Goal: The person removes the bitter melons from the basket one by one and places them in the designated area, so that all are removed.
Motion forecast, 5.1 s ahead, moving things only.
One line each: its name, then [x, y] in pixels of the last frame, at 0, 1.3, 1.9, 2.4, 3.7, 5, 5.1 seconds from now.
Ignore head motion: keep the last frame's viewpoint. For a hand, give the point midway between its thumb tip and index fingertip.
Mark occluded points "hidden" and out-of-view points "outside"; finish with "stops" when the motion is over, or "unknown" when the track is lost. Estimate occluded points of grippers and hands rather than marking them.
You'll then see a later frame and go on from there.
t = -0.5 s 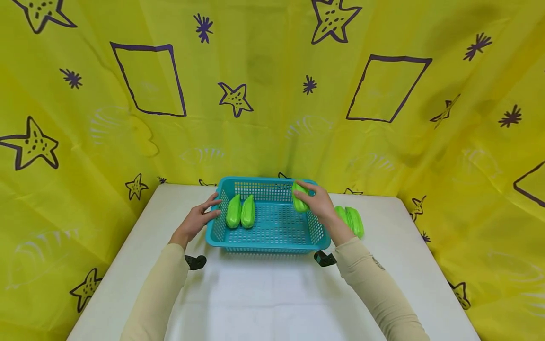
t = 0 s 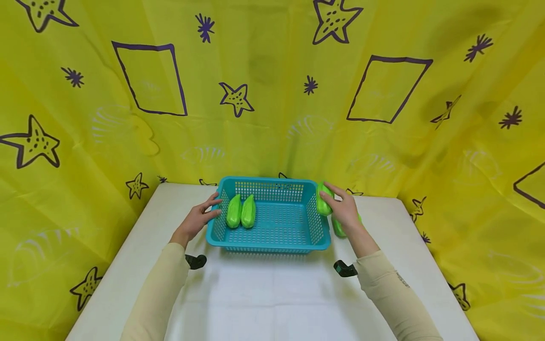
green bitter melon: [324, 200] [368, 215] [374, 223] [370, 226] hidden [370, 226] [370, 226]
right hand: [327, 187] [373, 205] [376, 213] [371, 216] unknown

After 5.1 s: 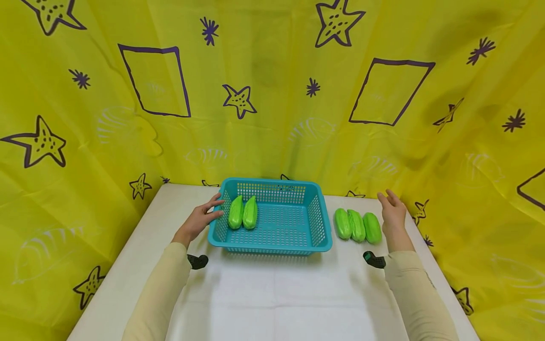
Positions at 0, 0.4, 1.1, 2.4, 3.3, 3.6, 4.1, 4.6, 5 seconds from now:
right hand: [390, 191] [378, 184] [352, 180] [300, 178] [273, 187] [266, 190] [257, 198] [254, 202] [251, 205]

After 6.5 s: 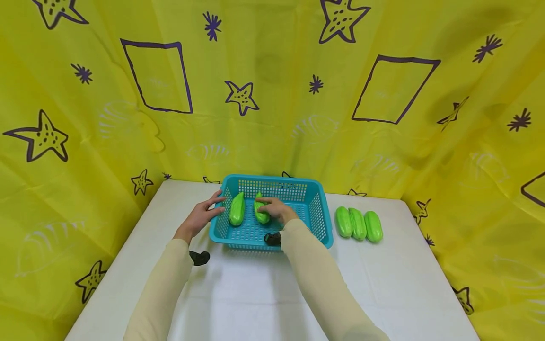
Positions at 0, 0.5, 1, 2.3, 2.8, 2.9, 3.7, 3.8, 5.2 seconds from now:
green bitter melon: [261, 209] [267, 207] [271, 198] [317, 195] [343, 208] [348, 212] [364, 244] [362, 248] [356, 259]
right hand: [260, 205] [264, 200] [271, 190] [322, 186] [347, 201] [353, 206] [366, 236] [364, 240] [355, 252]

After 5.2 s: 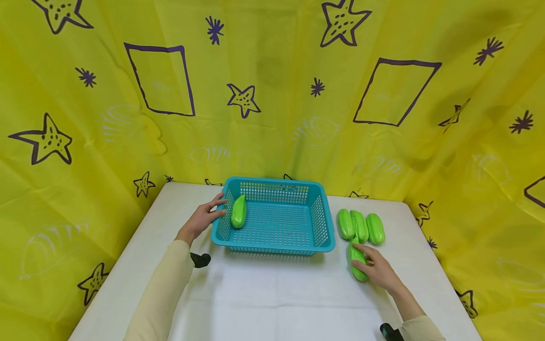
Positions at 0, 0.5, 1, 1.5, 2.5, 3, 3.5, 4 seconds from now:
right hand: [357, 254] [369, 239] [384, 210] [365, 188] [296, 183] [280, 191] [262, 193] [254, 190]

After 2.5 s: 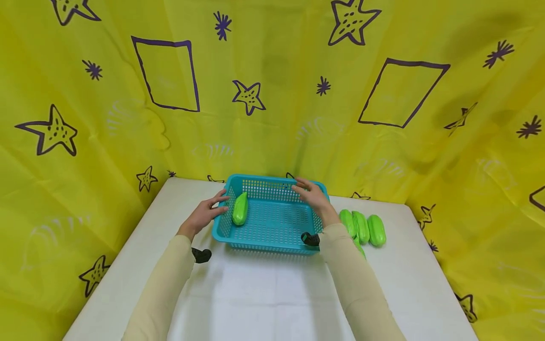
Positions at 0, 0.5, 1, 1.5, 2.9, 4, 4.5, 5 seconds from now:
green bitter melon: [240, 209] [240, 209] [240, 209] [240, 209] [239, 209] [254, 209] [261, 208] [268, 197]
right hand: [299, 182] [283, 189] [265, 191] [257, 188] [240, 205] [252, 205] [258, 203] [267, 192]

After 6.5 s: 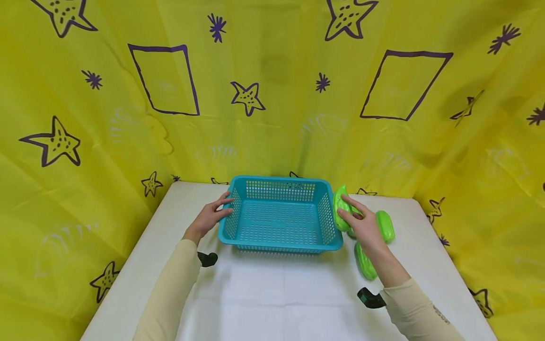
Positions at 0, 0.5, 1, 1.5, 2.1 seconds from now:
green bitter melon: [342, 209] [384, 232] [392, 254] [386, 258] [384, 257]
right hand: [346, 202] [388, 225] [395, 248] [388, 253] [386, 252]

